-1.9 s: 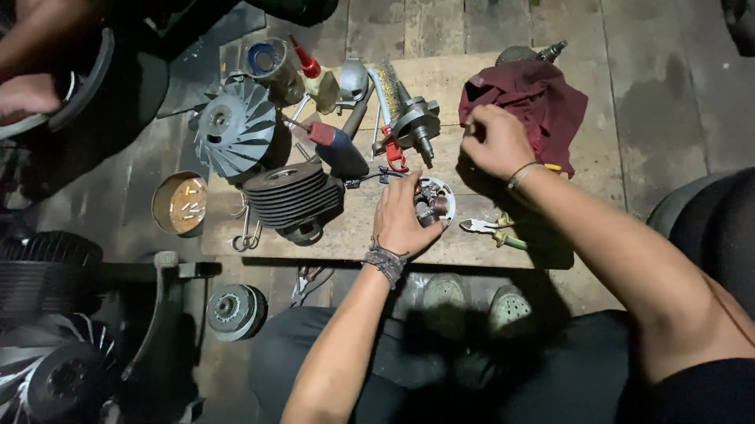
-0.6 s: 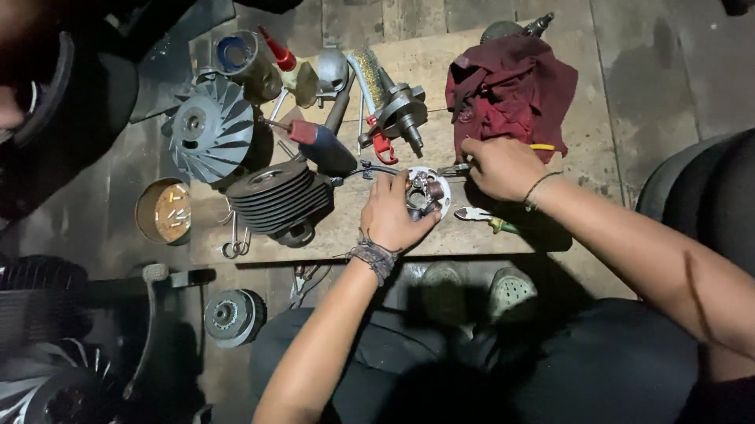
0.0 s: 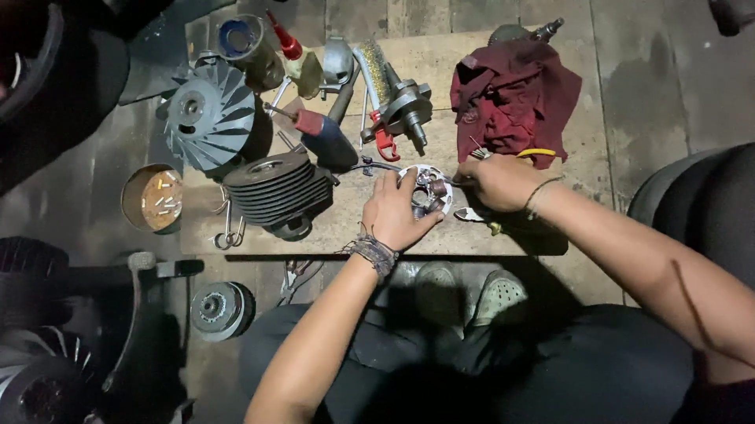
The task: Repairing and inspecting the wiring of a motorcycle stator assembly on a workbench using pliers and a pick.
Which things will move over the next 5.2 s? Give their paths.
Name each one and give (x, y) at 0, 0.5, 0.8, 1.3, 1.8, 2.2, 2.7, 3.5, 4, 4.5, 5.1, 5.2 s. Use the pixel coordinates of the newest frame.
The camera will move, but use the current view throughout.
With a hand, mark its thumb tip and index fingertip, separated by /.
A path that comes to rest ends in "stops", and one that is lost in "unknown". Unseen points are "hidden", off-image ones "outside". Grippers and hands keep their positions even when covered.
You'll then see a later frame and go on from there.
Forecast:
thin flat metal pick tool: (470, 181) (474, 189) (473, 194) (469, 175) (458, 178) (471, 168) (463, 172) (456, 183) (473, 161) (463, 180) (465, 174) (471, 165)
left hand: (440, 219)/(414, 171) (437, 217)/(413, 177) (438, 218)/(415, 178) (437, 219)/(414, 178) (437, 219)/(414, 177) (437, 219)/(415, 176) (434, 222)/(418, 175) (420, 227)/(421, 178) (435, 220)/(403, 171) (434, 219)/(407, 169) (429, 223)/(414, 173) (427, 223)/(414, 173)
right hand: (480, 187)/(461, 177) (490, 191)/(470, 185) (485, 193)/(466, 191) (480, 190)/(463, 183) (485, 182)/(470, 176) (487, 173)/(476, 171) (476, 176)/(458, 169) (480, 182)/(460, 176) (490, 172)/(476, 163) (478, 187)/(467, 163) (481, 181)/(471, 163) (482, 179)/(476, 160)

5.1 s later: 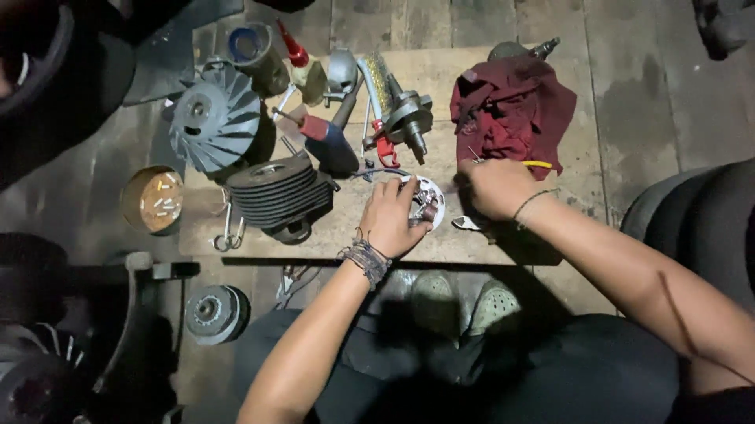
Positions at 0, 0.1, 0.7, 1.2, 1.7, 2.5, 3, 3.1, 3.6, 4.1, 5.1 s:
thin flat metal pick tool: (464, 184) (470, 175) (459, 193) (462, 196) (464, 184) (472, 178) (462, 192) (456, 197) (469, 183) (469, 179) (461, 188)
left hand: (428, 231)/(415, 181) (426, 232)/(415, 181) (425, 237)/(434, 184) (439, 236)/(423, 178) (430, 236)/(424, 176) (419, 234)/(427, 181) (430, 229)/(416, 168) (428, 228)/(417, 171) (417, 235)/(423, 180) (432, 233)/(413, 175) (430, 224)/(414, 168)
right hand: (480, 191)/(470, 173) (480, 189)/(475, 171) (473, 200)/(466, 188) (477, 196)/(466, 180) (482, 192)/(467, 172) (480, 184)/(478, 167) (470, 194)/(466, 185) (466, 195)/(461, 188) (477, 188)/(469, 174) (473, 186)/(467, 171) (476, 192)/(466, 178)

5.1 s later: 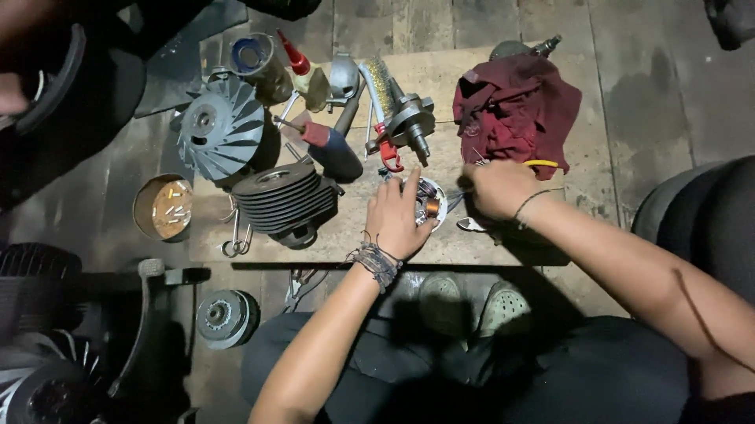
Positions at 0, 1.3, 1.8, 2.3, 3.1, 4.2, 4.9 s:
thin flat metal pick tool: (465, 188) (458, 202) (467, 184) (471, 176) (456, 200) (450, 201) (457, 202)
left hand: (434, 226)/(416, 170) (427, 232)/(423, 179) (426, 232)/(416, 178) (425, 230)/(399, 181) (407, 232)/(405, 182) (427, 232)/(410, 177) (427, 237)/(428, 182)
right hand: (480, 193)/(470, 178) (473, 200)/(461, 186) (479, 189)/(470, 173) (481, 187)/(476, 168) (469, 201)/(461, 190) (466, 200)/(456, 190) (472, 205)/(469, 194)

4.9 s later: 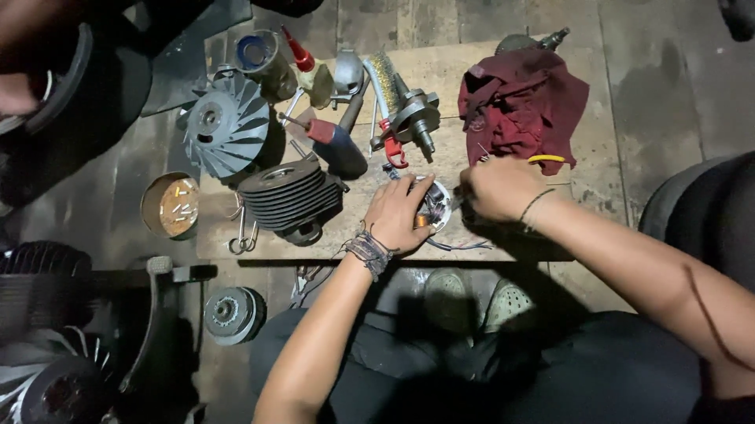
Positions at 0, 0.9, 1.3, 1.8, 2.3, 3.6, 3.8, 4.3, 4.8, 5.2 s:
round stator plate with coils and wires: (426, 206) (425, 206) (425, 207) (396, 187) (442, 248) (424, 224) (424, 225) (423, 227) (426, 232) (438, 239)
thin flat metal pick tool: (461, 197) (476, 174) (487, 179) (523, 177) (524, 203) (499, 174) (490, 180) (478, 190) (495, 173) (477, 172)
left hand: (432, 232)/(432, 178) (427, 230)/(431, 177) (436, 232)/(423, 178) (431, 203)/(363, 160) (475, 262)/(431, 244) (451, 248)/(398, 213) (451, 249)/(395, 213) (451, 250)/(396, 215) (453, 254)/(400, 218) (463, 267)/(423, 217)
right hand: (476, 200)/(473, 189) (486, 179)/(481, 158) (485, 198)/(484, 173) (508, 199)/(505, 153) (497, 224)/(485, 199) (492, 176)/(484, 167) (483, 178)/(474, 172) (473, 188)/(467, 185) (479, 183)/(476, 175) (475, 187)/(469, 185)

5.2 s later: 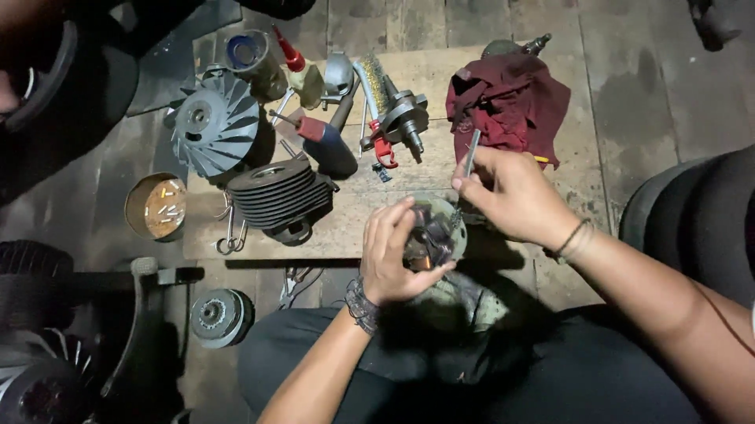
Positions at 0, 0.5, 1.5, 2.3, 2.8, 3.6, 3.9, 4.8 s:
round stator plate with coils and wires: (429, 234) (432, 235) (445, 244) (434, 228) (409, 216) (406, 219) (403, 221) (401, 210)
thin flat metal pick tool: (467, 168) (467, 173) (461, 170) (528, 119) (507, 140) (471, 170) (476, 170) (474, 156)
left hand: (454, 263)/(415, 212) (456, 264)/(426, 213) (458, 276)/(452, 231) (445, 254)/(436, 202) (429, 231)/(392, 176) (414, 226)/(383, 189) (418, 231)/(385, 188) (420, 235)/(381, 189)
right hand: (465, 184)/(459, 182) (468, 179)/(461, 173) (460, 180)/(455, 174) (519, 120)/(513, 110) (498, 145)/(491, 140) (467, 182)/(457, 177) (471, 177)/(463, 168) (472, 162)/(460, 153)

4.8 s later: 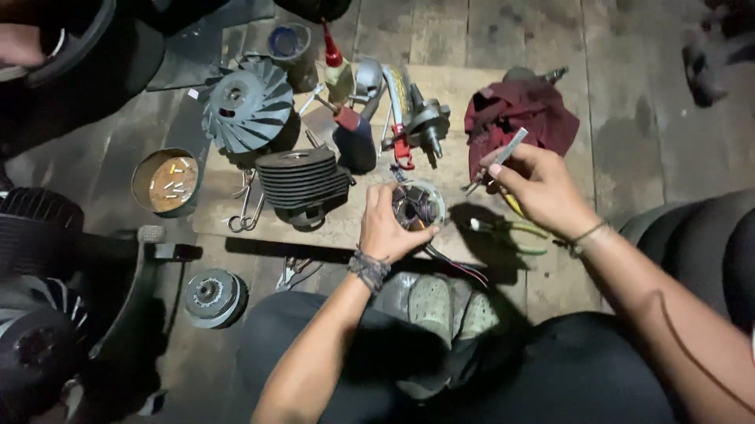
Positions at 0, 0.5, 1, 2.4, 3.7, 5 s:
round stator plate with coils and wires: (416, 207) (438, 220) (450, 231) (449, 238) (428, 223) (437, 245)
thin flat metal pick tool: (497, 161) (477, 166) (492, 146) (464, 184) (497, 184) (499, 191)
left hand: (431, 233)/(400, 186) (459, 248)/(423, 194) (463, 256)/(439, 205) (464, 261)/(448, 212) (393, 194)/(414, 198) (421, 221)/(422, 232)
right hand: (495, 166)/(484, 157) (481, 176)/(473, 171) (494, 155)/(489, 153) (465, 194)/(463, 206) (480, 170)/(492, 202) (488, 200)/(490, 207)

